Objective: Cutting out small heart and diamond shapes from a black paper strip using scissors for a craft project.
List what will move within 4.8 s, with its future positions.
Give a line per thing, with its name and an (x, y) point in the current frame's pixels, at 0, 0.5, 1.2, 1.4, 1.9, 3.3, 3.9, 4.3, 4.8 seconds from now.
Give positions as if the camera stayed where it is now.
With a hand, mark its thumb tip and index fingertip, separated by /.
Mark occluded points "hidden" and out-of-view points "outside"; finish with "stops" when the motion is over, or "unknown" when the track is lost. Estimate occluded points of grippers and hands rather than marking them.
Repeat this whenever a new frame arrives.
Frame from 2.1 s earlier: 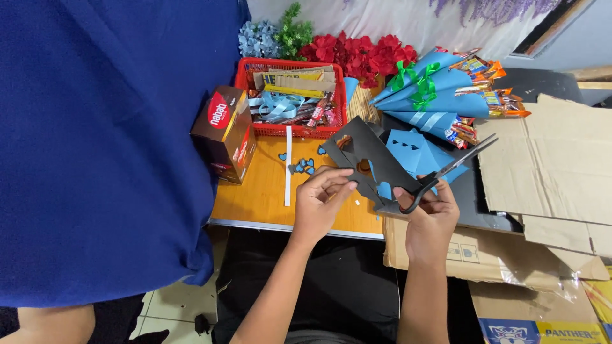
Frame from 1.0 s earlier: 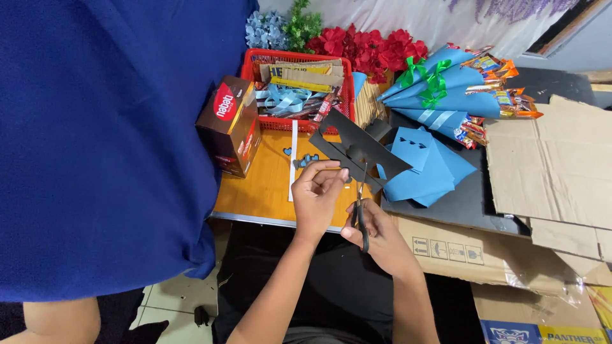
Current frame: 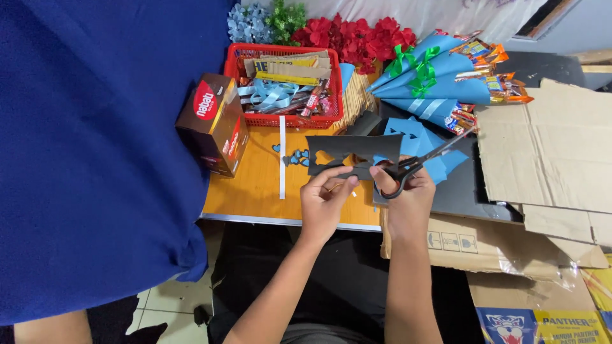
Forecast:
black-handled scissors: (417, 164) (424, 157) (427, 140) (432, 136) (427, 138) (372, 181) (370, 192) (374, 196) (376, 198)
black paper strip with heart cutouts: (354, 157) (360, 174) (372, 161) (367, 150) (360, 144) (336, 144) (355, 152) (360, 152) (363, 154)
left hand: (356, 180)/(352, 170) (334, 179)/(291, 145) (343, 182)/(344, 194) (347, 181)/(362, 184) (329, 169)/(344, 163) (340, 177)/(338, 164) (357, 188)/(353, 178) (364, 190)/(361, 181) (365, 191)/(361, 183)
right hand: (371, 166)/(388, 163) (376, 172)/(394, 163) (387, 147)/(397, 140) (388, 139)/(399, 137) (382, 147)/(395, 143) (344, 200)/(353, 195) (341, 208)/(349, 200) (347, 214)/(356, 205) (350, 218)/(360, 207)

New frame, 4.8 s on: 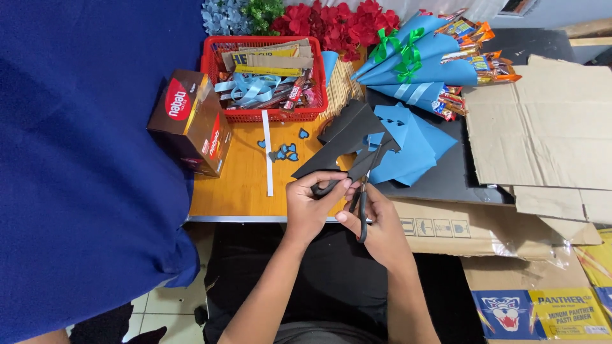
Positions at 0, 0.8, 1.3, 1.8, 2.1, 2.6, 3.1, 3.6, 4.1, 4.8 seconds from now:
left hand: (352, 183)/(348, 175) (354, 184)/(352, 174) (355, 185)/(354, 174) (355, 184)/(354, 174) (354, 183)/(353, 174) (353, 184)/(353, 175) (354, 184)/(352, 175) (352, 184)/(352, 174) (350, 183)/(350, 173) (354, 204)/(325, 180)

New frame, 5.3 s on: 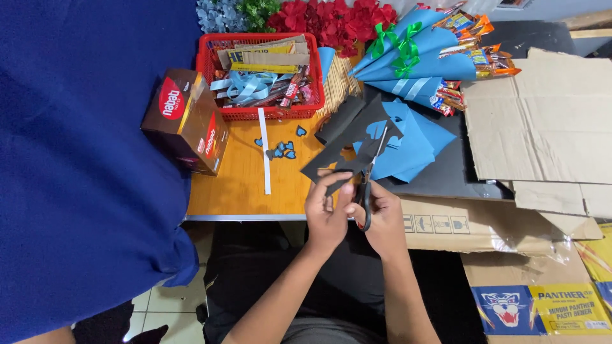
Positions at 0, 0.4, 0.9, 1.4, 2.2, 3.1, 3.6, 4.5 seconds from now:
black-handled scissors: (367, 181) (359, 183) (356, 186) (358, 189) stops
black paper strip with heart cutouts: (354, 146) (347, 147) (347, 152) (345, 153) (349, 155) stops
right hand: (342, 202)/(350, 201) (330, 206)/(342, 202) (333, 208)/(341, 208) (338, 219)/(341, 211) (343, 229)/(342, 209) (348, 239)/(344, 217) (353, 242)/(344, 217) (339, 234)/(345, 214)

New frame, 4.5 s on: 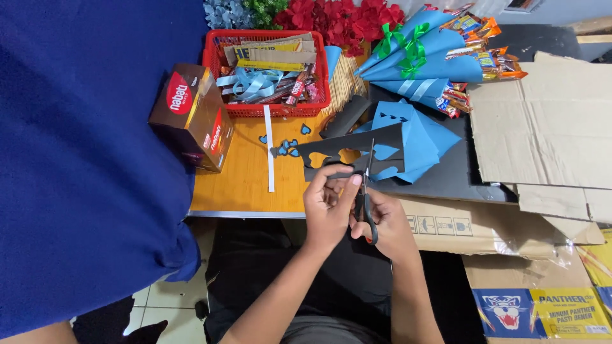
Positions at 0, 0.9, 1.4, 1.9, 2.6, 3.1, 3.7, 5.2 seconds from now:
left hand: (355, 180)/(350, 171) (350, 181)/(353, 176) (343, 181)/(348, 176) (343, 181)/(342, 171) (350, 177)/(348, 168) (345, 177)/(317, 151) (347, 176)/(333, 158) (344, 172)/(347, 167)
right hand: (344, 232)/(349, 213) (344, 241)/(349, 221) (343, 246)/(350, 222) (344, 244)/(349, 221) (336, 238)/(348, 218) (336, 240)/(353, 223) (344, 242)/(356, 221) (355, 248)/(360, 212)

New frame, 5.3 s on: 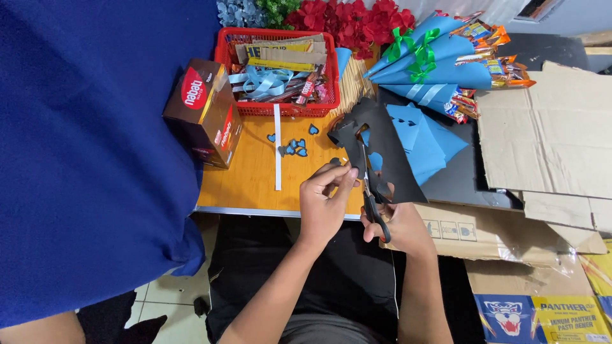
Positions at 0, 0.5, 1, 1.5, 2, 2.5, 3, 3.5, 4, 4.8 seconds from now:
black paper strip with heart cutouts: (379, 155) (387, 158) (385, 159) (388, 165) (390, 166) (390, 166) (392, 166) (393, 169) (392, 171) (387, 169)
right hand: (354, 248)/(363, 210) (354, 240)/(362, 209) (357, 240)/(366, 217) (349, 242)/(363, 218) (358, 240)/(366, 218) (359, 245)/(369, 228) (363, 243)/(374, 226) (360, 248)/(375, 230) (367, 242)/(369, 194) (360, 238)/(372, 187)

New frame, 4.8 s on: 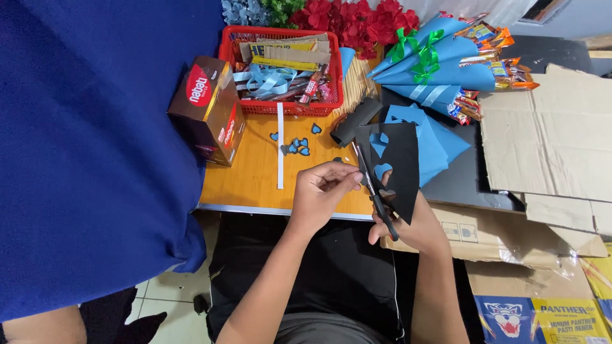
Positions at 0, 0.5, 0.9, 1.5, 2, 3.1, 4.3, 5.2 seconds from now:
black paper strip with heart cutouts: (390, 169) (394, 169) (396, 172) (408, 169) (409, 169) (399, 164) (385, 150) (385, 150)
small black paper cutout: hidden hidden hidden hidden hidden hidden (352, 156) (363, 167)
left hand: (360, 177)/(362, 170) (360, 171)/(364, 169) (362, 174)/(365, 171) (373, 177)/(372, 167) (372, 178)/(369, 165) (364, 172)/(362, 159) (350, 158)/(350, 145) (361, 166)/(365, 157)
right hand: (362, 237)/(374, 186) (359, 237)/(374, 186) (359, 234)/(371, 198) (360, 233)/(374, 220) (362, 242)/(376, 224) (350, 231)/(357, 204) (382, 240)/(367, 194) (357, 221)/(362, 192)

